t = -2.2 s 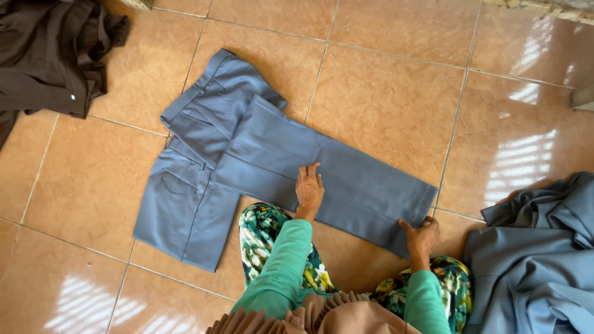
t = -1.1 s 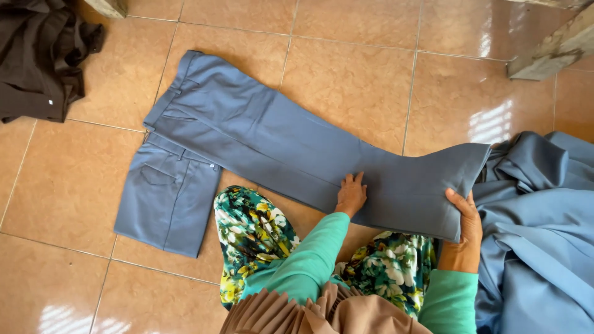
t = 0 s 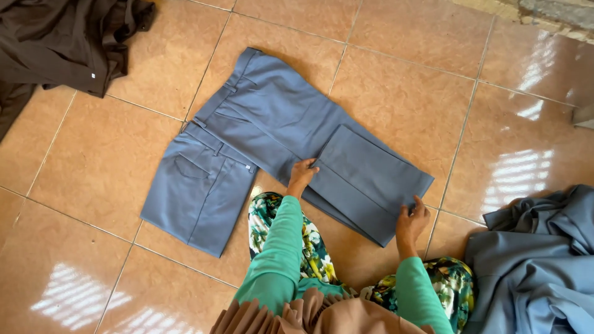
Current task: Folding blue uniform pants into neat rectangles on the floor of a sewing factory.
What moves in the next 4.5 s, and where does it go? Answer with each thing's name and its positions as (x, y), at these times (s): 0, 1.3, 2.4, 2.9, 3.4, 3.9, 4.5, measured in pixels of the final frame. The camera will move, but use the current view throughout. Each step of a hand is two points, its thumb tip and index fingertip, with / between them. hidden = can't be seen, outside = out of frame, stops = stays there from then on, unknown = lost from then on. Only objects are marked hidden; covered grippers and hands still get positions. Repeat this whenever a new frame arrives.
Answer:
blue uniform pants: (306, 139) (331, 147) (329, 150) (361, 166) (384, 181) (377, 178) (382, 181)
left hand: (321, 167)/(317, 159) (354, 177)/(358, 161) (340, 192)/(332, 173) (363, 204)/(354, 191) (376, 198)/(382, 209) (336, 172)/(334, 165) (319, 195)/(309, 171)
right hand: (404, 206)/(416, 196) (416, 203)/(430, 194) (419, 227)/(438, 224) (468, 224)/(479, 217) (406, 188)/(422, 173) (388, 220)/(394, 210) (413, 230)/(413, 216)

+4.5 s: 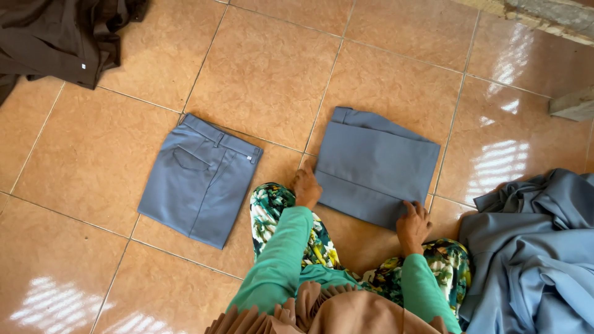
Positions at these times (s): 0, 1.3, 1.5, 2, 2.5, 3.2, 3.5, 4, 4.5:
blue uniform pants: (376, 169) (376, 170) (378, 170) (378, 175) (347, 182) (362, 163) (366, 165) (364, 172) (362, 173)
left hand: (316, 185)/(305, 162) (347, 162)/(344, 144) (326, 168)/(315, 152) (338, 193)/(320, 184) (333, 197)/(321, 188) (351, 206)/(346, 221) (330, 169)/(310, 174) (361, 209)/(357, 187) (369, 222)/(367, 198)
right hand: (406, 215)/(405, 202) (405, 165)/(416, 153) (400, 185)/(415, 166) (371, 232)/(388, 203) (381, 231)/(374, 205) (374, 218)/(381, 205) (392, 217)/(394, 207) (397, 203)/(406, 198) (409, 182)/(413, 184)

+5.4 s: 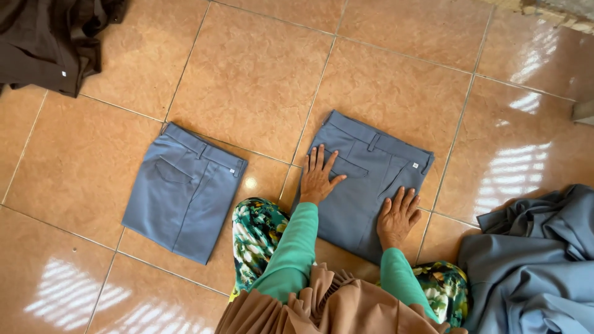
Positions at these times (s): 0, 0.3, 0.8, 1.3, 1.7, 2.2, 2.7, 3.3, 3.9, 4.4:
blue uniform pants: (364, 186) (362, 189) (357, 190) (332, 188) (237, 168) (190, 196) (187, 192) (176, 195) stops
left hand: (346, 177)/(336, 151) (346, 204)/(340, 196) (350, 226)/(335, 228) (309, 211)/(299, 200) (199, 192)/(189, 179) (183, 247)/(170, 241) (182, 242)/(155, 249) (191, 197)/(165, 186) (201, 193)/(173, 182) (248, 170)/(226, 150)
right hand: (388, 199)/(403, 188) (393, 208)/(414, 192) (366, 236)/(386, 228) (407, 182)/(407, 188) (318, 120)/(332, 110) (247, 159)/(252, 145) (244, 161)/(248, 148) (215, 184)/(212, 161) (219, 185)/(217, 161) (268, 173)/(275, 149)

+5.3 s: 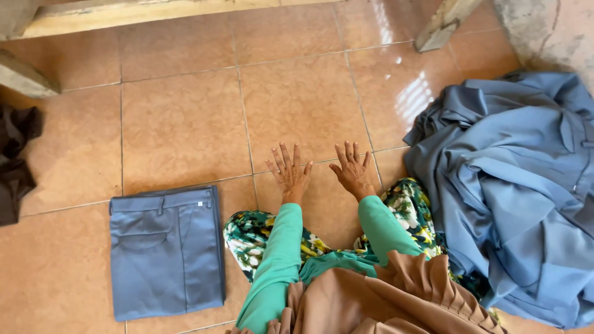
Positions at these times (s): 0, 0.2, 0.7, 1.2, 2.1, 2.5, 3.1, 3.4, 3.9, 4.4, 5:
blue uniform pants: (520, 162) (520, 162) (520, 162) (514, 167) (409, 173) (395, 164) (374, 168) (386, 173) (357, 182) (337, 176) (305, 170)
left hand: (313, 163)/(296, 144) (330, 158)/(315, 138) (468, 173)/(468, 150) (432, 185)/(457, 176) (328, 146)/(315, 150) (303, 165)/(301, 177) (266, 155)/(281, 165) (291, 172)/(283, 181) (248, 170)/(244, 179) (222, 159)/(218, 164) (186, 174)/(185, 191)
right hand: (329, 165)/(336, 145) (350, 161)/(359, 143) (483, 187)/(481, 176) (538, 188)/(552, 212) (327, 180)/(321, 165) (340, 157)/(345, 139) (301, 187)/(300, 187) (317, 174)/(326, 152) (280, 203)/(279, 177) (310, 202)/(289, 187) (262, 186)/(254, 174)

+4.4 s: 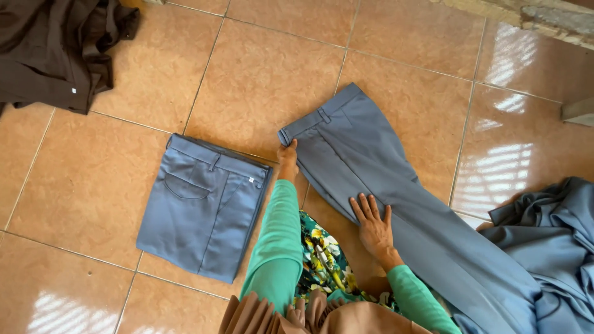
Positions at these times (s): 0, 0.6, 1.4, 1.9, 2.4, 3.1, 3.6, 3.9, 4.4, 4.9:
blue uniform pants: (408, 213) (379, 192) (364, 185) (332, 149) (339, 154) (342, 132) (324, 151) (318, 149) (335, 153) (312, 153)
left hand: (296, 136)/(288, 138) (262, 141)/(251, 155) (277, 141)/(276, 155) (285, 153)/(283, 172) (316, 158)/(305, 166) (271, 117)/(273, 118) (289, 163)/(273, 178) (303, 174)/(292, 186) (313, 172)/(304, 181) (307, 172)/(301, 183)
right hand: (367, 225)/(353, 199) (324, 183)/(322, 168) (357, 223)/(352, 198) (348, 190)/(349, 173) (379, 216)/(382, 192) (429, 193)/(423, 177) (435, 197)/(443, 195) (418, 194)/(436, 195) (447, 193)/(465, 179) (408, 229)/(420, 236)

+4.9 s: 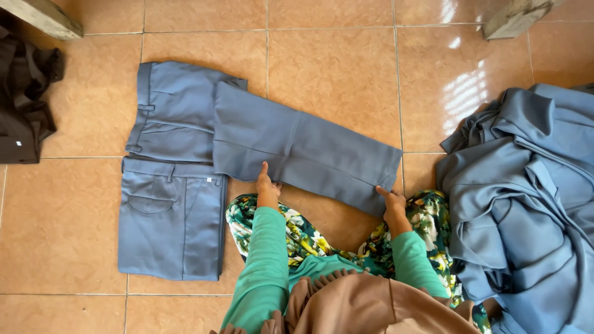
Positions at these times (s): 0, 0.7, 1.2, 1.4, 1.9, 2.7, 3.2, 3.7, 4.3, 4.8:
left hand: (267, 159)/(267, 172) (249, 163)/(252, 174) (304, 176)/(304, 182) (284, 168)/(294, 179) (263, 168)/(240, 175) (274, 160)/(259, 149) (295, 160)/(287, 150) (274, 136)/(263, 122) (288, 144)/(277, 128) (306, 166)/(294, 156)
right hand: (376, 185)/(391, 189) (380, 165)/(397, 158) (374, 163)/(395, 148) (380, 173)/(398, 150) (375, 197)/(382, 186) (389, 153)/(404, 137) (372, 155)/(383, 136) (379, 142)/(388, 128) (388, 145)/(399, 131) (380, 162)/(393, 158)

